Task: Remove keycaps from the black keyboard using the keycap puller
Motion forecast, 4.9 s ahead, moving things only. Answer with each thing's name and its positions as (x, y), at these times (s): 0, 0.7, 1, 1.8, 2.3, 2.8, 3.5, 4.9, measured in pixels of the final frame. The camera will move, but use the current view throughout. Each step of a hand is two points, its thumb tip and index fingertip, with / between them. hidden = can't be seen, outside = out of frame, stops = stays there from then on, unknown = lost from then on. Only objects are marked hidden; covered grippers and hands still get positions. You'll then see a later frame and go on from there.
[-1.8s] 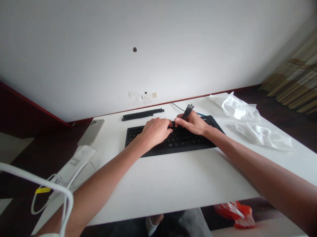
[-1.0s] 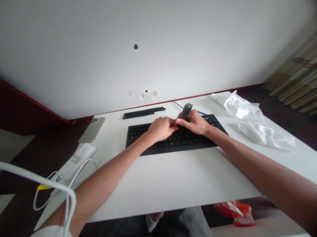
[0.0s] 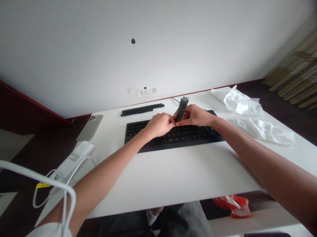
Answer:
black keycap puller: (181, 109) (181, 111) (180, 110) (184, 109) (185, 109) (185, 109) (187, 109) (189, 108)
right hand: (177, 126)/(175, 121) (179, 127)/(178, 124) (177, 127)/(176, 124) (174, 115)/(176, 120) (176, 113)/(181, 117) (176, 113)/(180, 116) (176, 109)/(184, 120) (177, 107)/(187, 117)

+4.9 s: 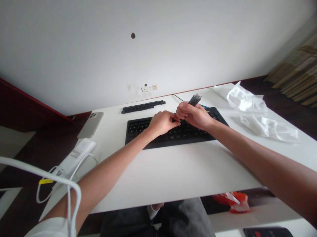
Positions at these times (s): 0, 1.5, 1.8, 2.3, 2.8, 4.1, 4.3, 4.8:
black keycap puller: (192, 104) (197, 101) (197, 100) (205, 96) stops
small black keycap: hidden hidden hidden (178, 121) (177, 121) (155, 106) stops
left hand: (180, 124)/(179, 122) (180, 124)/(179, 123) (181, 125)/(180, 123) (180, 126)/(177, 121) (178, 125)/(177, 124) (156, 109)/(156, 108) (155, 109)/(155, 106) (160, 110)/(158, 111)
right hand: (179, 104)/(189, 114) (184, 104)/(196, 108) (183, 104)/(195, 108) (189, 96)/(202, 103) (191, 95)/(203, 102) (190, 95)/(202, 102) stops

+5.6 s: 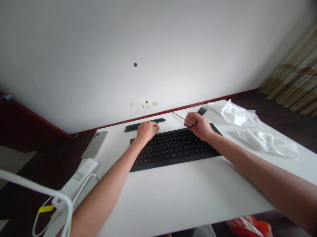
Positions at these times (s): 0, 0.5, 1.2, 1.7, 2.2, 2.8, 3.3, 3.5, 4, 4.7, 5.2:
black keycap puller: (199, 115) (199, 115) (200, 113) (197, 117) (195, 119) (196, 119) (192, 120) (191, 119) (187, 125) (195, 120) (201, 114)
left hand: (158, 127)/(158, 127) (147, 120)/(150, 119) (177, 135)/(175, 132) (193, 160)/(185, 140) (193, 160)/(185, 141) (193, 160)/(184, 141) (193, 159)/(183, 144) (192, 159)/(184, 140) (193, 159)/(185, 140) (193, 159)/(186, 140) (184, 144)/(183, 134)
right hand: (186, 115)/(197, 121) (186, 114)/(197, 121) (188, 108)/(198, 118) (190, 106)/(196, 119) (186, 109)/(194, 121) (187, 111)/(193, 119) (183, 112)/(191, 121) (180, 114)/(190, 122) (176, 127)/(188, 132) (184, 123)/(197, 127) (189, 115)/(200, 119)

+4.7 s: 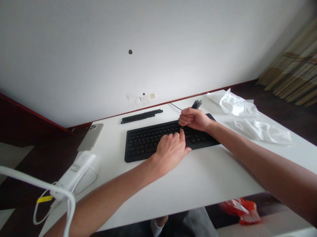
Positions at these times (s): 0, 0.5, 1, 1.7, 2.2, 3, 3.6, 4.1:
black keycap puller: (193, 110) (199, 103) (199, 103) (197, 104) stops
small black keycap: (181, 130) (180, 130) (178, 129) (156, 117) stops
left hand: (189, 149)/(183, 131) (181, 134)/(180, 125) (180, 131)/(179, 129) (156, 118)/(155, 117) (157, 118)/(157, 114) (158, 120)/(158, 120) (159, 118)/(159, 117) (159, 118)/(160, 116)
right hand: (182, 113)/(195, 118) (187, 104)/(198, 109) (186, 104)/(198, 108) (185, 105)/(196, 109) (184, 106)/(195, 111) stops

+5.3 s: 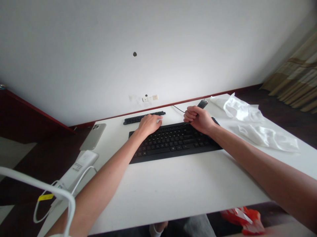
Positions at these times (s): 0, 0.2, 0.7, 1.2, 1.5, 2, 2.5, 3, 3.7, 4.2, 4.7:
black keycap puller: (199, 108) (199, 108) (199, 108) (200, 108) (200, 106) (200, 110) (198, 110) (207, 115) (209, 119) (206, 119) (201, 116)
left hand: (160, 120)/(162, 118) (161, 121)/(162, 118) (161, 120)/(161, 115) (161, 120)/(162, 113) (181, 129)/(177, 125) (199, 150)/(188, 131) (198, 150)/(188, 131) (197, 148)/(187, 130) (196, 148)/(188, 131) stops
right hand: (186, 109)/(198, 115) (186, 109)/(197, 115) (186, 109)/(197, 115) (187, 108)/(197, 114) (193, 98)/(197, 109) (192, 101)/(199, 110) (189, 103)/(199, 112) (198, 105)/(206, 116) (202, 108)/(209, 120) (197, 111)/(206, 120) (195, 110)/(199, 117)

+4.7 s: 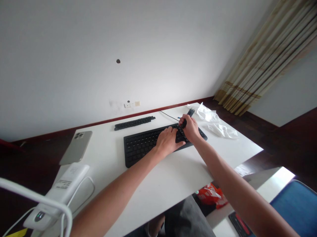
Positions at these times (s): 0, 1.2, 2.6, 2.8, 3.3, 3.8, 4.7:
black keycap puller: (187, 118) (178, 116) (150, 129) (152, 132) (149, 135) (140, 142) (140, 144)
left hand: (184, 143)/(176, 132) (183, 142)/(176, 131) (135, 135)/(135, 138) (138, 137)/(135, 133) (133, 134)/(130, 130) (136, 136)/(134, 123) (128, 132)/(126, 126)
right hand: (182, 114)/(185, 120) (175, 115)/(180, 120) (150, 132)/(148, 128) (152, 136)/(151, 129) (149, 141)/(145, 133) (141, 152)/(139, 138) (142, 149)/(138, 140)

